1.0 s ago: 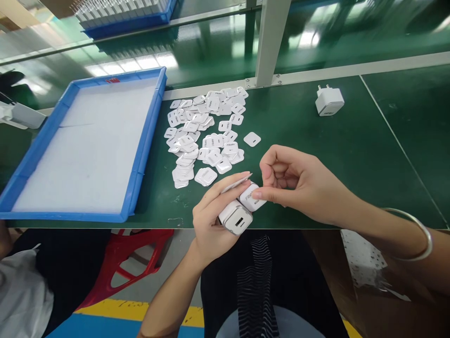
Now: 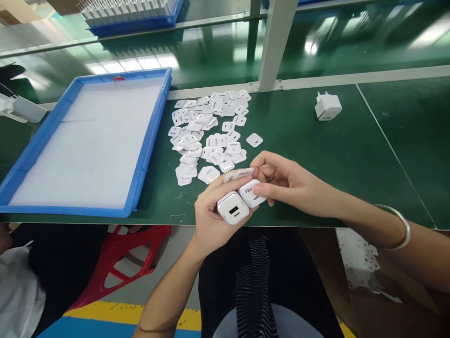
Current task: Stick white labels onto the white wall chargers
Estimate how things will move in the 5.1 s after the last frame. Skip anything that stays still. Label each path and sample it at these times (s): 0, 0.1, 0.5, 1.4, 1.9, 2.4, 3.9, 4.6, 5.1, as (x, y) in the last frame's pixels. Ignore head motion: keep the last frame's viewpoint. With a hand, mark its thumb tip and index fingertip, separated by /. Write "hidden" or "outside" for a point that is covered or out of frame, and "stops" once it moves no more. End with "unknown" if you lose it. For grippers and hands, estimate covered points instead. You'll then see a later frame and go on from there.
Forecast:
pair of white wall chargers: (242, 201) (241, 201) (243, 206) (239, 185) (239, 186) (244, 188) (245, 189) (246, 188) (243, 193)
small stack of white labels: (238, 175) (237, 175) (241, 179) (235, 160) (238, 161) (242, 162) (242, 165) stops
white printed label: (253, 192) (253, 193) (257, 201) (253, 170) (254, 171) (257, 173) (257, 175) (259, 175) hidden
left hand: (260, 205)/(258, 180) (260, 206)/(259, 180) (263, 217)/(261, 190) (259, 187)/(257, 163) (260, 187)/(257, 164) (259, 188)/(260, 165) (260, 189)/(263, 167) (259, 188)/(265, 168) (262, 191)/(265, 174)
right hand: (249, 188)/(255, 181) (249, 189)/(255, 183) (246, 182)/(256, 180) (249, 197)/(263, 189) (247, 197)/(262, 189) (248, 197)/(272, 183) (248, 197)/(275, 187) (246, 197)/(272, 191) (245, 190)/(260, 189)

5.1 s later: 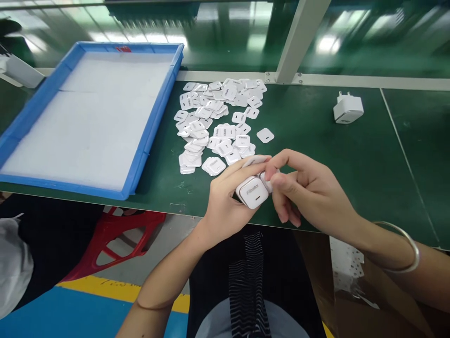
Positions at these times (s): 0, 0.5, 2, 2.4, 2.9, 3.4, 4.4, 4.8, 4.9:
pair of white wall chargers: (254, 189) (255, 186) (98, 161) stops
white wall charger: hidden hidden (424, 170) outside hidden hidden hidden hidden (300, 313)
small stack of white labels: (255, 161) (252, 160) hidden hidden (307, 263) (318, 279) (302, 229) (283, 205) (282, 202)
white printed label: hidden hidden hidden hidden (425, 337) hidden outside (302, 275) (299, 269)
left hand: (270, 189)/(276, 172) (266, 184)/(273, 173) (302, 206)/(362, 145) (320, 269)/(341, 252) (319, 315)/(332, 298) (328, 316)/(358, 328) (315, 273)/(334, 269) (300, 246)/(308, 234) (298, 244)/(306, 231)
right hand: (255, 186)/(269, 186) (250, 195)/(269, 179) (397, 169)/(430, 141) (349, 283)/(335, 238) unknown

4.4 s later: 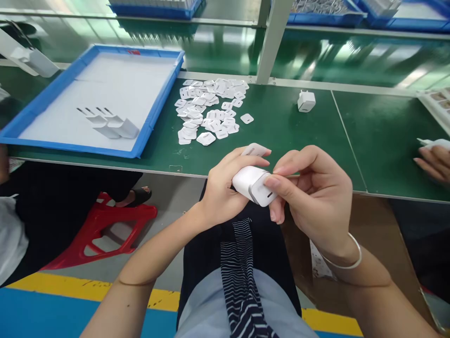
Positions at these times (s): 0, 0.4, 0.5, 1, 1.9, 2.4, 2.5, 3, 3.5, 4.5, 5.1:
white wall charger: (252, 184) (243, 167) (242, 167) (241, 168) (241, 162) (190, 137) (180, 133) (130, 109) stops
white wall charger: (439, 146) (439, 146) (439, 146) (439, 146) (439, 146) (439, 146) (426, 135) (282, 118) (245, 144) (238, 156) (239, 155)
small stack of white labels: (255, 150) (248, 146) (248, 145) (246, 148) (247, 144) hidden hidden hidden hidden (239, 145) (236, 145)
white printed label: (264, 190) (253, 173) (252, 172) (247, 167) hidden hidden hidden hidden hidden hidden hidden
white printed label: hidden hidden hidden hidden hidden hidden hidden hidden hidden (262, 138) (246, 159)
left hand: (265, 182)/(272, 169) (259, 172)/(262, 160) (258, 172)/(261, 160) (256, 171)/(259, 161) (257, 164)/(256, 152) unknown
right hand: (264, 178)/(285, 182) (253, 164)/(269, 166) (253, 163)/(268, 165) (251, 161)/(260, 165) (244, 188)/(244, 144) (411, 140)/(443, 133) (400, 137)/(422, 135) (276, 136)/(289, 121) (242, 155)/(252, 141) (268, 133)/(264, 137) (251, 155)/(252, 154)

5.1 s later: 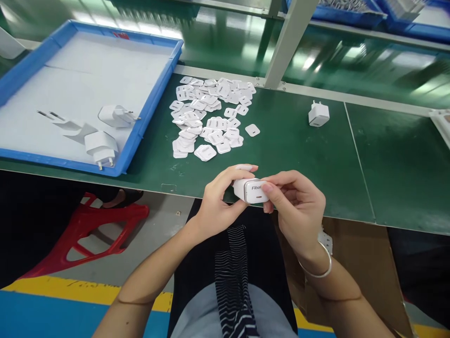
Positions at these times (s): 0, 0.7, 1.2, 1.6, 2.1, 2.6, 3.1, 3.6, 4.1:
white wall charger: (250, 191) (248, 191) (248, 192) (247, 192) (246, 190) (248, 193) (198, 137) hidden hidden
left hand: (253, 197)/(257, 181) (250, 195)/(255, 182) (249, 197)/(256, 183) (250, 197)/(256, 183) (256, 199)/(256, 180) (251, 197)/(258, 181) (210, 154)/(207, 125) (151, 127)/(143, 107) (176, 66)/(176, 27)
right hand: (262, 186)/(265, 188) (261, 187)/(263, 191) (260, 189)/(260, 193) (258, 190)/(257, 194) (275, 181)/(255, 180) (242, 199)/(260, 189) (268, 197)/(268, 174) (267, 183)/(264, 179) (279, 179)/(268, 174)

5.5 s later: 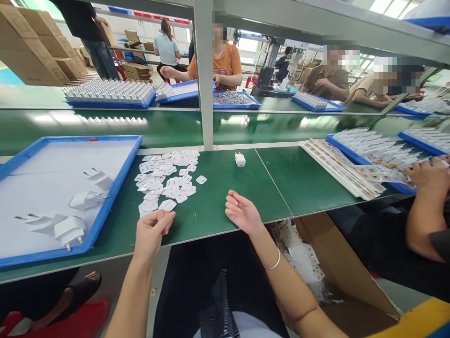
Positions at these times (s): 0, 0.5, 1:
left hand: (175, 214)/(158, 232) (199, 206)/(198, 201) (213, 196)/(208, 176)
right hand: (231, 195)/(231, 194) (226, 200)/(224, 200) (242, 208)/(230, 205)

